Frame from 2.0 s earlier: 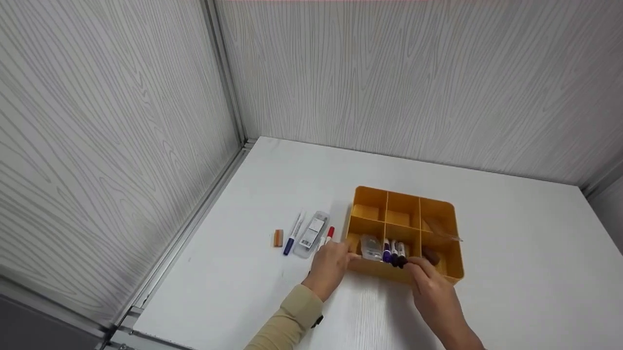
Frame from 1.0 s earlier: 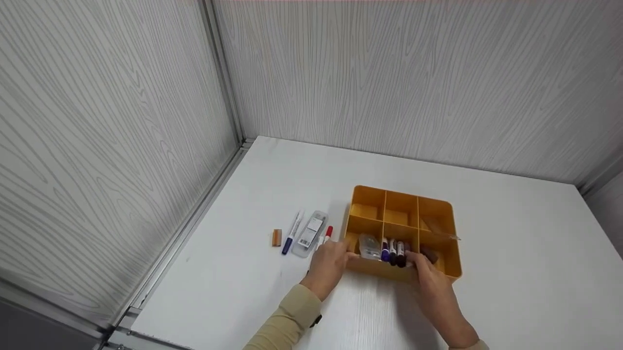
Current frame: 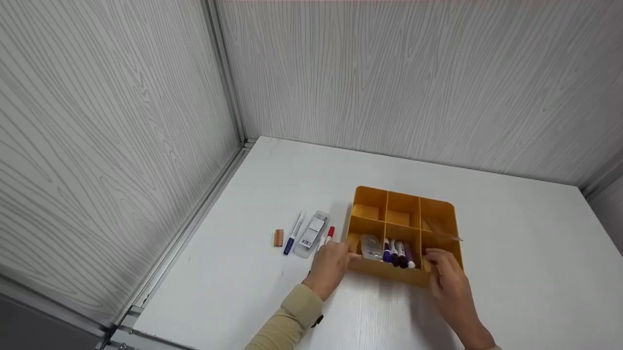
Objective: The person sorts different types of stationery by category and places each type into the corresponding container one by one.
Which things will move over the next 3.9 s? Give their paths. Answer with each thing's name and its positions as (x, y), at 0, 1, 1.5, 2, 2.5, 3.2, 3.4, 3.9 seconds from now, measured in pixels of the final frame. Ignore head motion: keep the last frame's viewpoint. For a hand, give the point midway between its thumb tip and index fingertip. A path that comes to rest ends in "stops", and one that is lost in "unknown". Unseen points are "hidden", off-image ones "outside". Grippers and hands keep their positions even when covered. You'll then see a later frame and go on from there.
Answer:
white marker with red cap: (329, 237) (329, 237) (329, 237) (329, 237) (332, 246) (353, 233) (371, 238) (395, 244)
left hand: (352, 251) (352, 249) (322, 245) (321, 260) (322, 262) (337, 246) (348, 246) (372, 247)
right hand: (426, 258) (446, 271) stops

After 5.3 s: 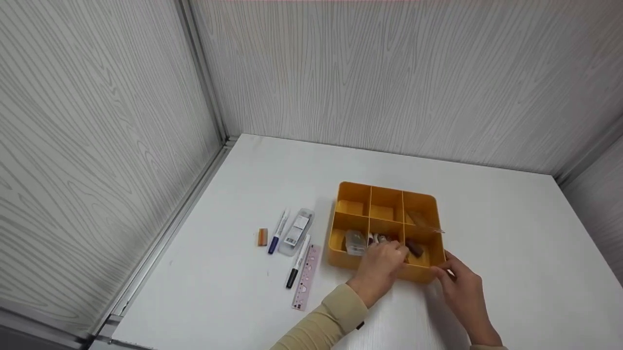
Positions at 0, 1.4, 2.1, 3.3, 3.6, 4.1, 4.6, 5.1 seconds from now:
pink ruler: (307, 277) (307, 277) (307, 277) (307, 278) (308, 277) (308, 278) (309, 264) (328, 236)
left hand: (401, 253) (342, 238) (303, 266) (298, 297) (297, 292) (300, 292) (305, 286) (316, 256)

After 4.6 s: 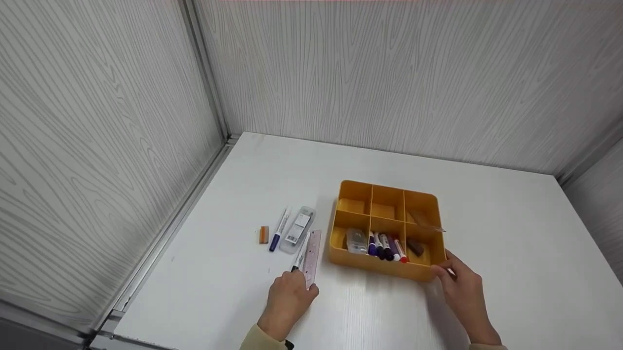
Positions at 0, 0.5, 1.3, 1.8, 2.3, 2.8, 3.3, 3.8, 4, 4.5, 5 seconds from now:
pink ruler: (311, 262) (329, 234) (398, 225) (413, 221) (420, 219) (422, 219) (421, 219) (416, 217) stops
left hand: (305, 283) (317, 254) (377, 236) (393, 227) (413, 228) (407, 227) (407, 225) (402, 224) (394, 224) (371, 220) (338, 227)

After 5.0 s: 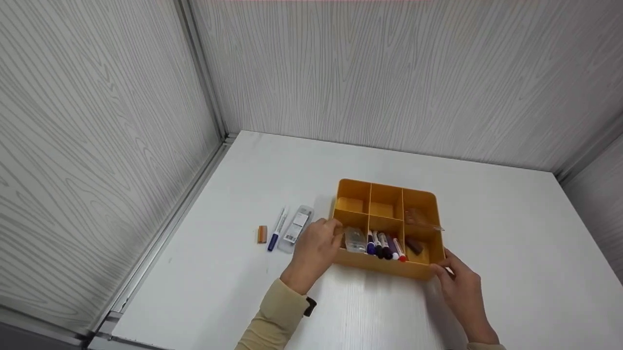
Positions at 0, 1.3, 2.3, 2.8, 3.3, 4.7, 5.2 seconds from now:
white marker with black cap: hidden (300, 252) (303, 252) (313, 240) (348, 227) (379, 237) (376, 237)
left hand: (337, 226) (291, 259) (294, 263) (304, 251) (335, 235) (376, 247) (381, 246)

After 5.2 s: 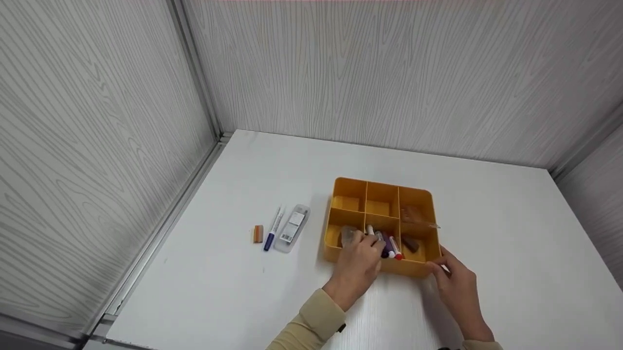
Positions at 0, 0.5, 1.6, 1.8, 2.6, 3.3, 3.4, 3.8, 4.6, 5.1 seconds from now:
clear plastic case with label: (291, 227) (291, 227) (295, 223) (296, 223) (294, 223) (296, 224) (296, 224) (301, 225) (319, 212) (339, 226)
left hand: (377, 244) (375, 241) (289, 227) (287, 229) (286, 236) (288, 237) (288, 237) (291, 233) (309, 219) (329, 230)

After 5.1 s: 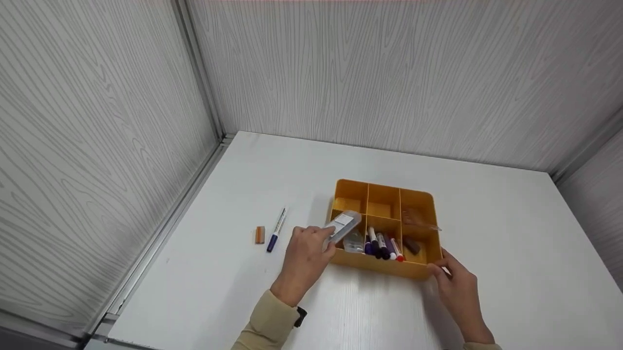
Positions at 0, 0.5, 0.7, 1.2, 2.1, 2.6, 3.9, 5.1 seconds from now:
clear plastic case with label: (341, 227) (347, 232) (348, 235) (352, 236) stops
white marker with blue cap: (276, 230) (276, 230) (276, 230) (276, 230) (276, 230) (276, 230) (285, 229) (342, 219)
left hand: (331, 231) (340, 235) (344, 235) (350, 235) (335, 227) (286, 227) (273, 238) (320, 221)

